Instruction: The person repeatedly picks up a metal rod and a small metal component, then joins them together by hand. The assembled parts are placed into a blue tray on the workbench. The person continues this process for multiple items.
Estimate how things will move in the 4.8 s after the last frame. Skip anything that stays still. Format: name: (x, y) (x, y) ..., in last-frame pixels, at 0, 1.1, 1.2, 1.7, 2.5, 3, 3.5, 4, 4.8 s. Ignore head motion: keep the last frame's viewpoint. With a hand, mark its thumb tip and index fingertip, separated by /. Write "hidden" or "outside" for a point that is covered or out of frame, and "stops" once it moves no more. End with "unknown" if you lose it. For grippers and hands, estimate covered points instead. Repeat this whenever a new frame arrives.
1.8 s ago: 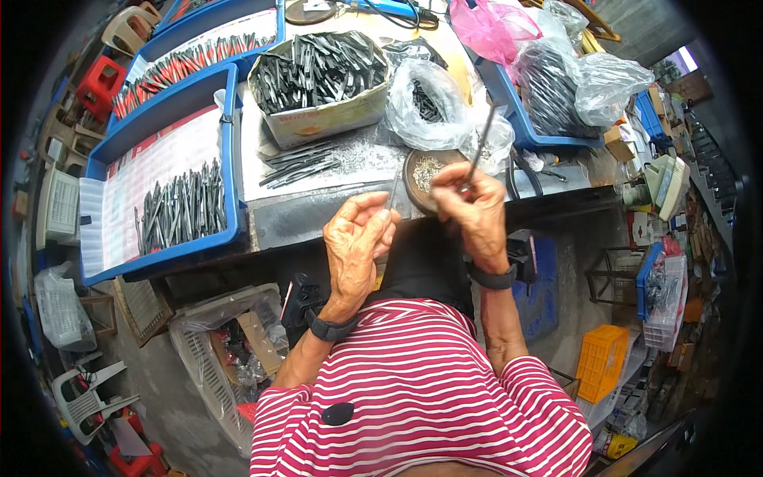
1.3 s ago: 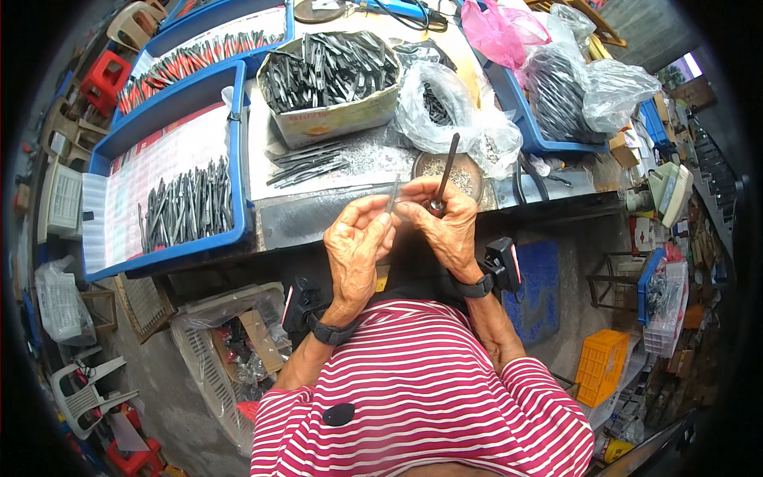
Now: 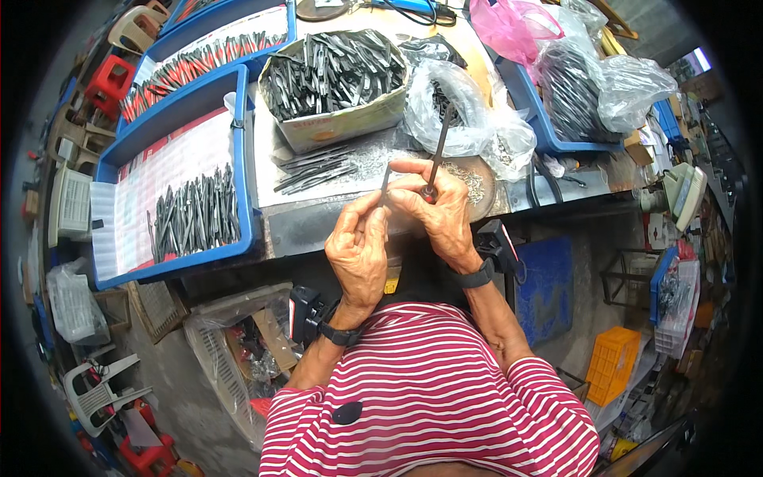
dark-handled metal file: (436, 162) (435, 169) (419, 175) (402, 189) (453, 172) (443, 168) (450, 167) (476, 158) (484, 168)
thin dark metal rod: hidden hidden hidden hidden hidden hidden (284, 59) (287, 62) (402, 229)
left hand: (383, 211)/(378, 192) (374, 215)/(372, 196) (375, 215)/(373, 197) (384, 215)/(383, 200) (306, 176)/(316, 161) (308, 133)/(307, 115) (329, 73)/(311, 77) (300, 75)/(294, 81) (382, 192)/(386, 191)
right hand: (394, 194)/(395, 166) (389, 194)/(389, 177) (385, 201)/(387, 187) (389, 196)/(395, 200) (462, 193)/(466, 181) (458, 186)/(464, 182) (464, 185)/(467, 178) (467, 177)/(466, 179) (465, 177)/(462, 181)

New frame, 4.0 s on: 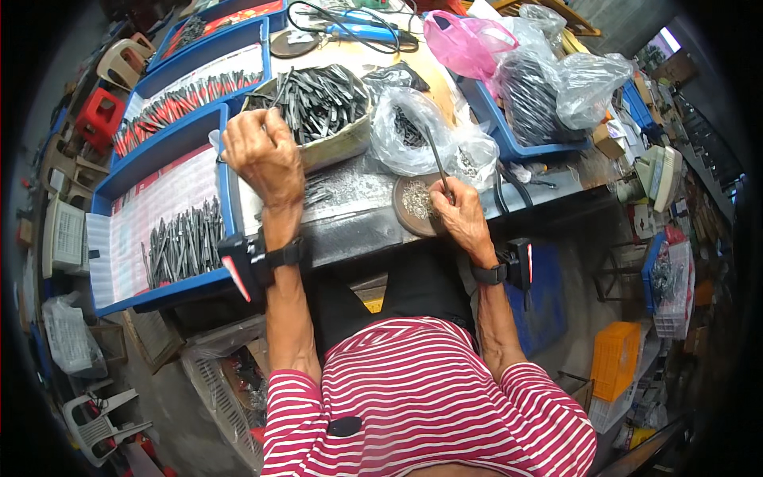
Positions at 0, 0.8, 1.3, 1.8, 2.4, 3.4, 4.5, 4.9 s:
dark-handled metal file: (442, 174) (450, 182) (451, 178) (456, 179) (432, 187) (424, 198) (415, 203) (413, 204)
thin dark metal rod: (262, 101) (372, 244) (418, 202) (416, 200) (410, 204) (389, 227) stops
left hand: (274, 112)/(269, 118) (351, 212)/(356, 211) (422, 199)/(414, 185) (423, 196)/(411, 180) (412, 200)/(403, 186) (385, 228)/(391, 216) (383, 232)/(383, 228) (379, 231)/(383, 228)
right hand: (435, 193)/(435, 195) (432, 193)/(430, 197) (433, 197)/(430, 199) (435, 197)/(432, 197) (427, 208)/(425, 200) (404, 219)/(402, 217) (401, 228)/(400, 227) (400, 227)/(399, 226)

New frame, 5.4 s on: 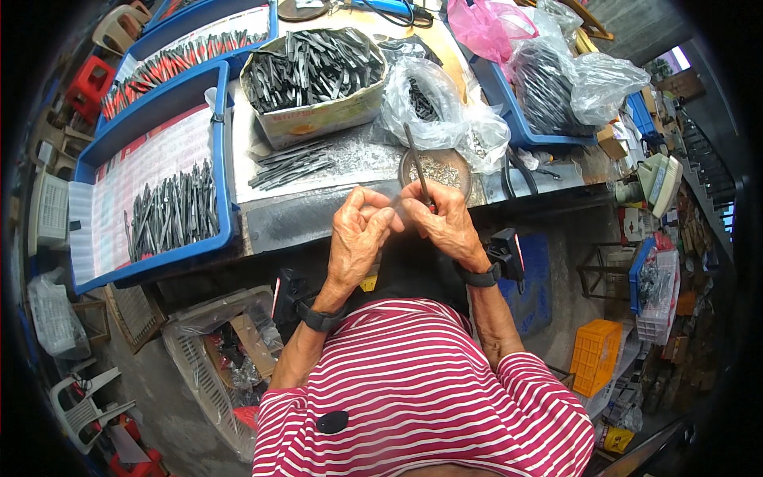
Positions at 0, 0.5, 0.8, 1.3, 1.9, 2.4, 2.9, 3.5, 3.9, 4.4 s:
dark-handled metal file: (421, 176) (424, 174) (423, 174) (421, 175) (429, 183) (458, 102) (409, 93) (452, 113) (431, 174) (438, 178)
left hand: (393, 209)/(389, 204) (387, 208)/(385, 206) (386, 207)/(384, 206) (388, 209)/(384, 208) (376, 198)/(379, 198) (381, 204)/(382, 210) (388, 215)/(382, 223) (385, 204)/(384, 211) (375, 190)/(376, 196) (383, 197)/(387, 203)
right hand: (404, 202)/(404, 198) (404, 199)/(402, 203) (403, 198)/(403, 204) (401, 200)/(401, 206) (410, 201)/(397, 191) (447, 116)/(443, 111) (418, 112)/(424, 105) (437, 131)/(435, 132) (417, 197)/(402, 194) (416, 184)/(401, 188)

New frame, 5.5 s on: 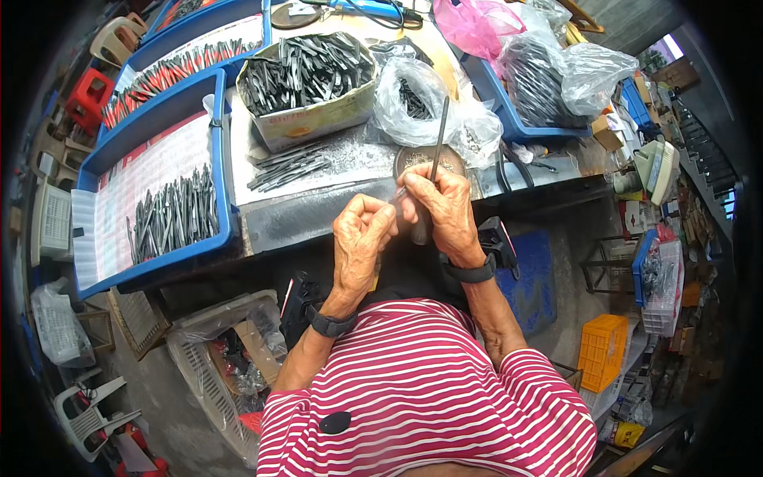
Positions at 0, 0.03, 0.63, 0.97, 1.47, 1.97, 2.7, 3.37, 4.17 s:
dark-handled metal file: (434, 169) (434, 170) (430, 172) (431, 173) (431, 176) (432, 170) (435, 167) (439, 164) (502, 138)
thin dark metal rod: (395, 200) (395, 200) (395, 203) (395, 207) (395, 205) (393, 201) (393, 199) (379, 190) (376, 198)
left hand: (392, 206)/(389, 214) (391, 206)/(388, 214) (392, 209)/(388, 217) (393, 213)/(389, 221) (396, 208)/(392, 217) (391, 212)/(386, 200) (385, 209)/(386, 200) (373, 199)/(370, 193) (373, 202)/(367, 202)
right hand: (409, 176)/(401, 182) (409, 176)/(402, 183) (404, 180)/(400, 187) (401, 187)/(399, 191) (402, 184)/(397, 192) (406, 176)/(400, 184) (405, 177)/(397, 183) (415, 172)/(400, 167) (460, 147)/(449, 127)

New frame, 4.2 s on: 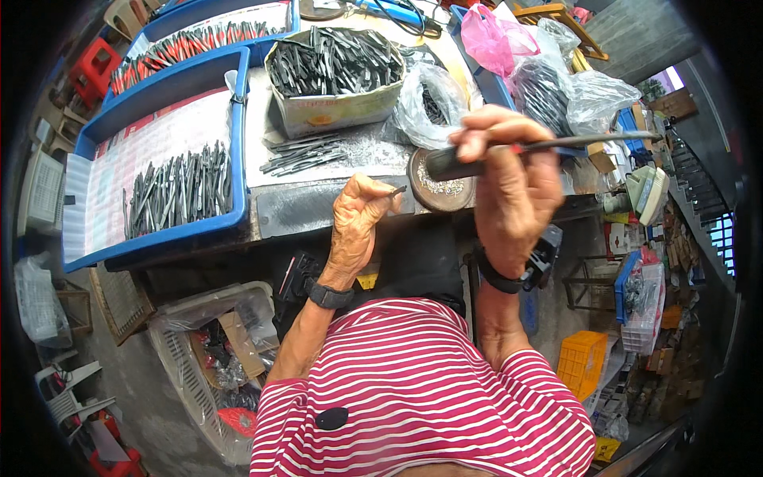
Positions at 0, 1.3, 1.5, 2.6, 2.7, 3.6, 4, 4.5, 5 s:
dark-handled metal file: (536, 147) (503, 154) (503, 168) (471, 142) (471, 140) (463, 175) (452, 177) (464, 175) (443, 165)
thin dark metal rod: (393, 193) (407, 190) (405, 195) (410, 195) (409, 195) (406, 195) (403, 197) (409, 201) (395, 184)
left hand: (390, 197)/(384, 196) (402, 198)/(401, 191) (401, 202)/(401, 195) (405, 208)/(405, 197) (403, 207)/(403, 196) (398, 204)/(399, 193) (396, 204)/(398, 193) (398, 210)/(402, 199) (389, 199)/(389, 186)
right hand: (500, 149)/(492, 131) (484, 151)/(474, 145) (486, 167)/(479, 162) (477, 156)/(480, 153) (477, 157)/(481, 154) (427, 198)/(426, 189) (413, 198)/(412, 189) (418, 204)/(426, 190) (403, 189)/(407, 169)

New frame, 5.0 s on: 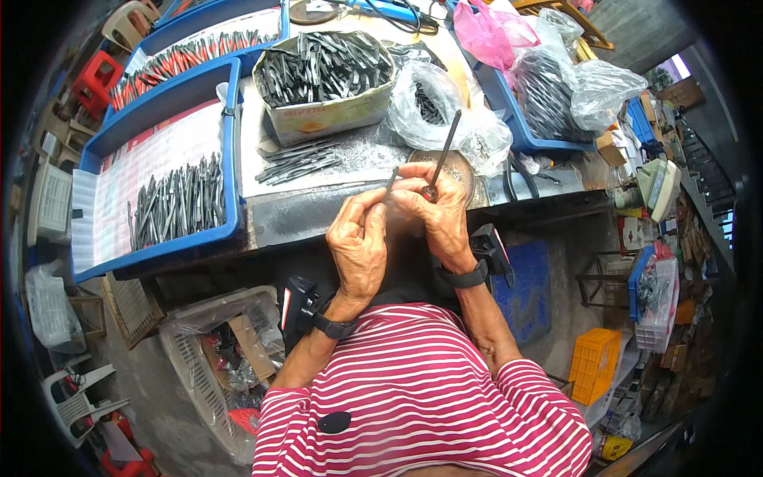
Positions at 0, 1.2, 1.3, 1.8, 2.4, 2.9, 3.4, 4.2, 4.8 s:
dark-handled metal file: (439, 167) (432, 174) (424, 177) (404, 173) (448, 166) (439, 170) (450, 159) (474, 163) (463, 169)
thin dark metal rod: hidden hidden hidden hidden hidden hidden hidden (362, 199) (402, 228)
left hand: (383, 205)/(383, 191) (386, 208)/(386, 194) (387, 207)/(387, 193) (376, 203)/(380, 188) (292, 169)/(302, 155) (302, 140)/(308, 121) (314, 81)/(302, 89) (355, 156)/(355, 160) (414, 198)/(409, 188)
right hand: (397, 193)/(401, 172) (394, 199)/(396, 197) (393, 196)/(397, 196) (388, 180)/(389, 190) (453, 183)/(456, 173) (444, 183)/(453, 180) (451, 178)/(455, 175) (452, 167)/(450, 171) (439, 180)/(439, 179)

